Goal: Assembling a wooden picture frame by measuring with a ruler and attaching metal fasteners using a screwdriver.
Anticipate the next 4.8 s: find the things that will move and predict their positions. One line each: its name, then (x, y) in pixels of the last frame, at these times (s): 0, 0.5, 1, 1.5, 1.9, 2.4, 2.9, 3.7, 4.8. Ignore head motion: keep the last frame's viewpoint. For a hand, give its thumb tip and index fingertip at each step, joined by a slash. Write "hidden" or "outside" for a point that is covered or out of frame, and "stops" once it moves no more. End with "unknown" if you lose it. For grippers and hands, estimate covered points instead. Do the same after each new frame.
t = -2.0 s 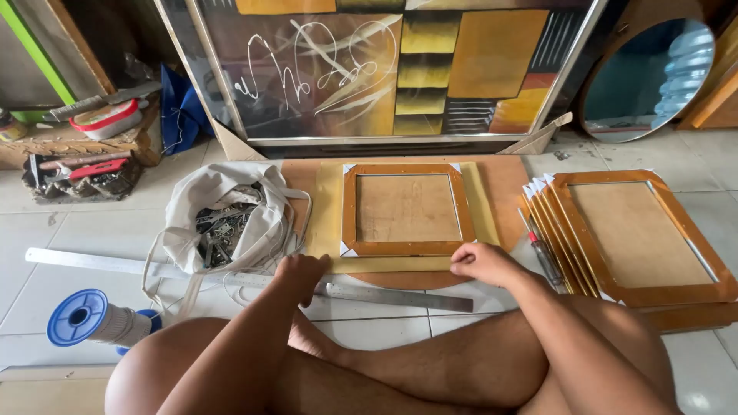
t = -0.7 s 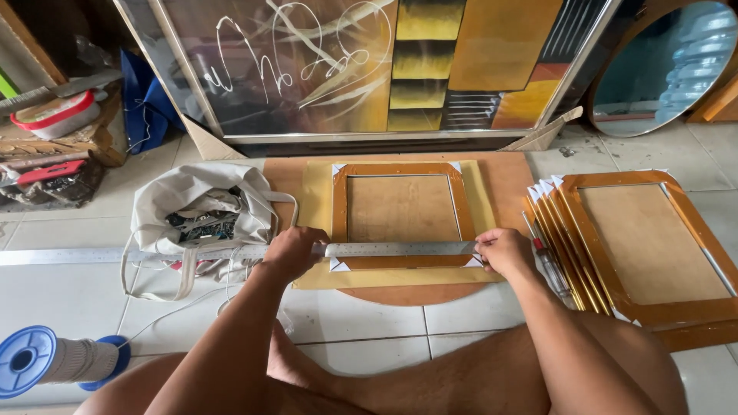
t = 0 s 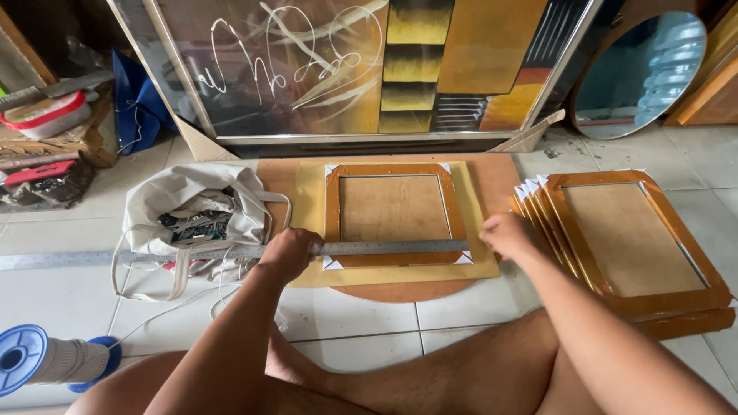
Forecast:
screwdriver with red collar: (520, 243) (512, 234) (497, 196) (531, 218) (543, 230) (537, 228) (516, 214) (507, 213) (506, 214)
right hand: (483, 235)/(485, 227) (511, 233)/(518, 252) (494, 201)/(502, 171) (521, 184)/(503, 202) (528, 190)/(513, 195) (514, 210)/(505, 209) (487, 204)/(478, 205) stops

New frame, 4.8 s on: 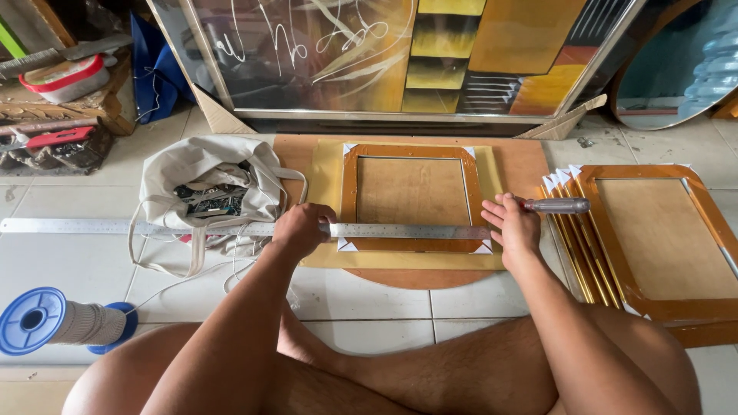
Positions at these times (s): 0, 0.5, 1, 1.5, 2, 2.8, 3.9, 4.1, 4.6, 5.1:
long steel ruler: (246, 228) (243, 229) (244, 229) (244, 228) (245, 228) (244, 227) (237, 231) (237, 248) (235, 255) (150, 250)
screwdriver with red collar: (535, 205) (491, 199) (458, 227) (457, 226) (452, 229) (451, 229) (470, 232) (476, 226) (458, 238) (393, 241)
left hand: (325, 240)/(333, 224) (326, 240)/(334, 224) (326, 240)/(334, 225) (326, 239)/(334, 224) (325, 240)/(333, 224) (325, 240)/(333, 224) (323, 249)/(327, 227) (316, 273)/(328, 249) (332, 269)/(330, 257) (208, 215)/(221, 200)
right hand: (509, 194)/(499, 197) (452, 200)/(446, 209) (428, 214)/(424, 232) (430, 223)/(425, 238) (426, 224)/(423, 242) (425, 225)/(422, 243) (440, 208)/(437, 209) (447, 206)/(441, 217) (424, 238)/(432, 223) (367, 257)/(377, 221)

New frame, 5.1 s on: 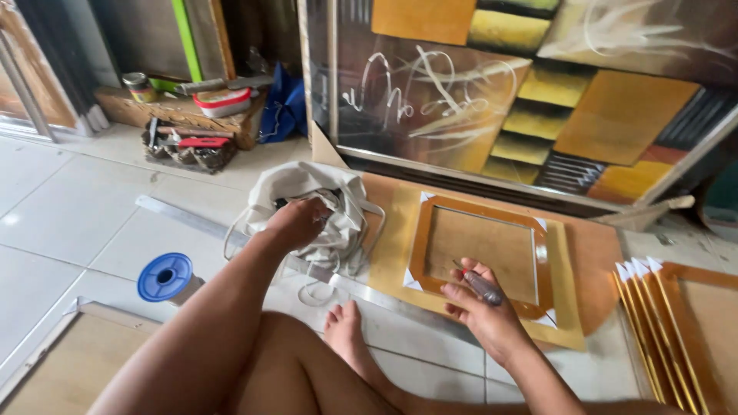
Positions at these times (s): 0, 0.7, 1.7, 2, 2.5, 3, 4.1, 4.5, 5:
screwdriver with red collar: (476, 282) (315, 205) (331, 206) (320, 221) (314, 226) (324, 215) (311, 214) stops
left hand: (316, 224)/(327, 214) (307, 287)/(324, 261) (310, 223)/(316, 219) (299, 234)/(298, 237) (292, 239)/(289, 237) (282, 224)/(282, 227) (276, 232)/(279, 232) stops
right hand: (451, 291)/(462, 262) (297, 208)/(295, 206) (309, 220)/(315, 215) (315, 233)/(314, 232) (306, 241)/(319, 247) (315, 236)/(318, 233) (309, 222)/(302, 222) (315, 223)/(308, 222) (305, 228)/(307, 226)

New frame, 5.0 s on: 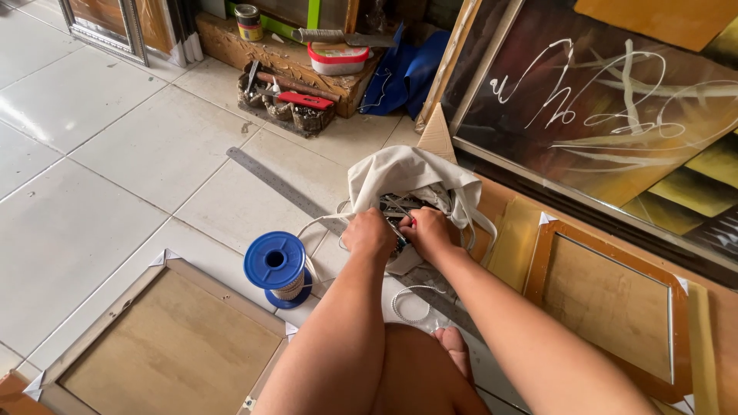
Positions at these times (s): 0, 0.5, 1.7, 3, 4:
screwdriver with red collar: (411, 219) (514, 259) (677, 392) (732, 398) outside
small metal fastener: hidden hidden (629, 360) hidden (607, 361)
white cloth bag of hardware: (412, 204) (414, 225) (445, 229) stops
left hand: (378, 232)/(377, 231) (407, 222)/(410, 218) (626, 365)/(618, 358) (600, 357)/(600, 356) (598, 360)/(600, 357)
right hand: (400, 230)/(402, 227) (484, 248)/(488, 250) (646, 365)/(636, 357) (726, 386)/(728, 355) outside

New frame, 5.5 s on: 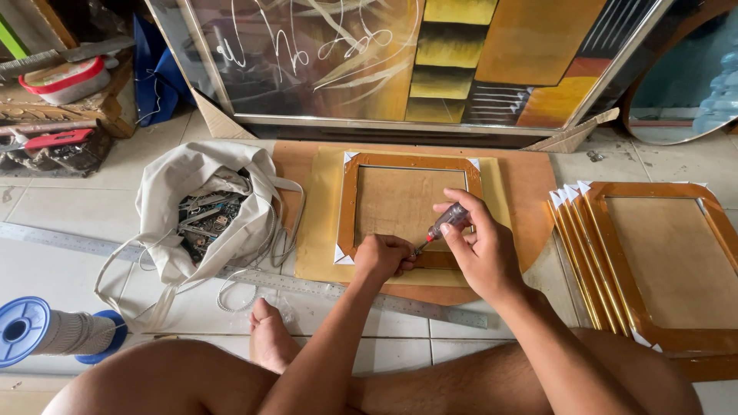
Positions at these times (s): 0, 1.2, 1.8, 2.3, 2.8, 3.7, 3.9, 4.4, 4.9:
screwdriver with red collar: (442, 227) (436, 222) (431, 225) (429, 228) (428, 226) (425, 237) (424, 234) (425, 236) (435, 226)
left hand: (407, 254)/(411, 251) (411, 259)/(412, 256) stops
right hand: (446, 225)/(448, 191) (444, 223)/(434, 205) (430, 203)/(455, 202) (444, 220)/(441, 227) (448, 216)/(431, 225) (452, 215)/(435, 229) (429, 218)/(438, 230) (460, 215)/(434, 220) (441, 223)/(439, 205)

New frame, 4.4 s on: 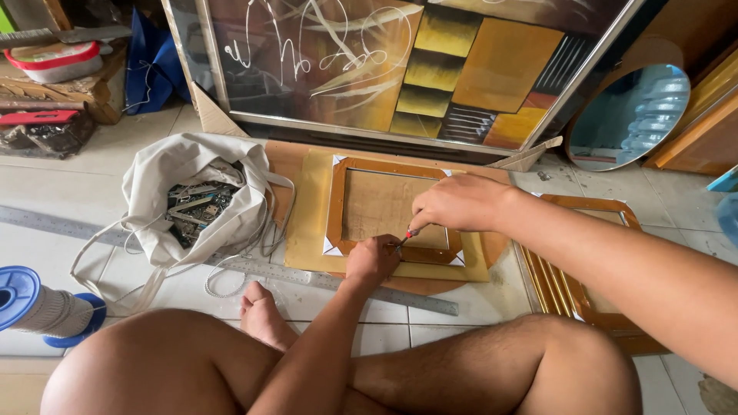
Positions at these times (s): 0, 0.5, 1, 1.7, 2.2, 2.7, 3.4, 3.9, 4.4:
right hand: (444, 214)/(420, 218) (426, 221)/(423, 206) (422, 214)/(435, 231) (410, 215)/(407, 221) (433, 222)/(411, 211) (411, 213)/(418, 226) (420, 223)/(417, 232) (422, 231)/(406, 223) (407, 220)/(424, 229)

